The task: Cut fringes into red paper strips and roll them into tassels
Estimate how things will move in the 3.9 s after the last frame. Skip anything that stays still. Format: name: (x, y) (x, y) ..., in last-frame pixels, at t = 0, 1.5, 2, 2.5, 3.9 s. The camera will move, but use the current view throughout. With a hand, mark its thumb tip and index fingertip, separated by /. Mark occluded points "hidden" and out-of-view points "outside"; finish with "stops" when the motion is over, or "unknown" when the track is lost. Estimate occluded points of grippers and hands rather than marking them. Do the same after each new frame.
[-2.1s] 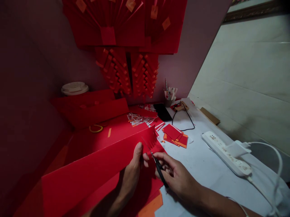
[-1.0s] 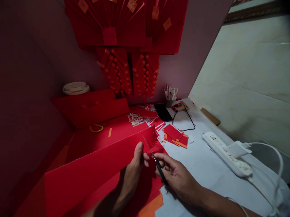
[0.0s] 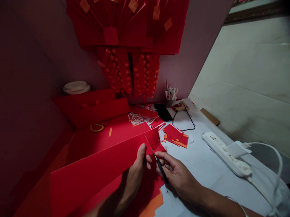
long red paper strip with fringed end: (106, 169) (102, 156) (102, 159) (103, 160) (106, 166)
left hand: (143, 143)/(149, 165) (136, 138)/(143, 156) (137, 139)/(146, 157) (138, 140)/(147, 156) (142, 142)/(150, 162)
right hand: (154, 166)/(149, 156) (151, 173)/(149, 160) (151, 173)/(149, 160) (150, 172)/(149, 159) (150, 171)/(148, 159)

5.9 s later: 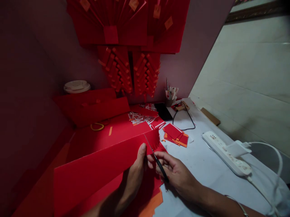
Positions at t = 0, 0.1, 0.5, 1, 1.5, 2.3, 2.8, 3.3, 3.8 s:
long red paper strip with fringed end: (108, 166) (108, 166) (109, 166) (103, 150) (112, 133) (116, 131) (145, 140) (147, 134) (149, 132)
black-handled scissors: (157, 161) (157, 161) (158, 160) (157, 164) (152, 169) (157, 179) stops
left hand: (145, 145)/(152, 166) (144, 145)/(151, 166) (145, 147)/(149, 165) (137, 140)/(142, 154) (136, 135)/(140, 137) (138, 133)/(137, 144) (157, 148)/(152, 169) (159, 150)/(149, 152) (157, 149)/(149, 148)
right hand: (153, 166)/(150, 158) (153, 166)/(150, 159) (153, 165)/(151, 157) (152, 170)/(148, 161) (162, 178)/(149, 166) (163, 141)/(159, 132) (171, 150)/(163, 149) (160, 156)/(156, 157) (158, 153)/(157, 155)

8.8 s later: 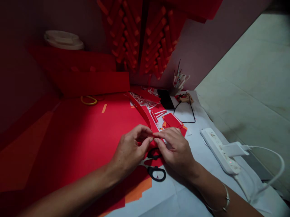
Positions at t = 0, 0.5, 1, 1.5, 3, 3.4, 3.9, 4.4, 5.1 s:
long red paper strip with fringed end: (145, 115) (144, 114) (144, 114) (144, 115) (144, 116) (144, 116) (146, 119) (146, 119) (153, 123)
left hand: (151, 138)/(152, 137) (151, 138)/(154, 137) (150, 138)/(153, 138) (152, 138)/(153, 139) (151, 138)/(157, 138) (152, 135)/(155, 137) (153, 138)/(153, 141) (151, 136)/(149, 141) (161, 137)/(155, 142)
right hand: (157, 138)/(153, 137) (157, 139)/(152, 138) (158, 139)/(153, 139) (159, 138)/(153, 139) (157, 136)/(152, 140) (159, 138)/(156, 137) (158, 139)/(156, 140) (157, 141)/(155, 140) (160, 143)/(158, 143)

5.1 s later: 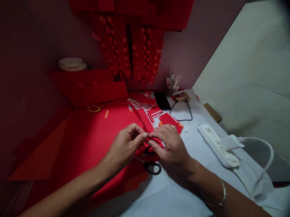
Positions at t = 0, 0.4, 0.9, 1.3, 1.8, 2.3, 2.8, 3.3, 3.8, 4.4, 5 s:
long red paper strip with fringed end: (142, 123) (134, 138) (133, 140) (133, 139) (132, 140) (133, 141) (134, 141) (133, 141) (131, 145) (139, 148) (150, 134)
left hand: (148, 134)/(144, 138) (133, 161)/(133, 167) (130, 169)/(129, 175) (130, 170)/(129, 175) (129, 169)/(127, 174) (130, 169)/(127, 175) (128, 170)/(125, 174) (127, 167)/(123, 168) (123, 164)/(116, 166) (125, 166)/(118, 167) (129, 167)/(133, 173)
right hand: (150, 139)/(148, 139) (140, 163)/(138, 166) (137, 168)/(134, 172) (136, 168)/(133, 173) (134, 170)/(133, 173) (134, 170)/(134, 174) (135, 171)/(134, 174) (132, 174)/(132, 176) (143, 147)/(141, 138) (144, 146)/(138, 135) (136, 165)/(140, 171)

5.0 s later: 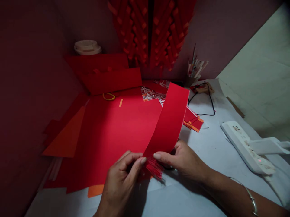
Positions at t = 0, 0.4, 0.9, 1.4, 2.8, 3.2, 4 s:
long red paper strip with fringed end: (169, 125) (169, 126) (167, 134) (158, 138) (155, 139) stops
left hand: (146, 156)/(149, 163) (147, 157)/(148, 166) (149, 159)/(148, 164) (149, 161)/(146, 162) (148, 161)/(146, 166) (151, 164)/(148, 165) (149, 163)/(148, 164)
right hand: (154, 156)/(158, 162) (155, 158)/(157, 164) (150, 166)/(144, 157) (150, 163)/(148, 166) (150, 168)/(147, 162) (150, 166)/(152, 168) (151, 170)/(150, 165)

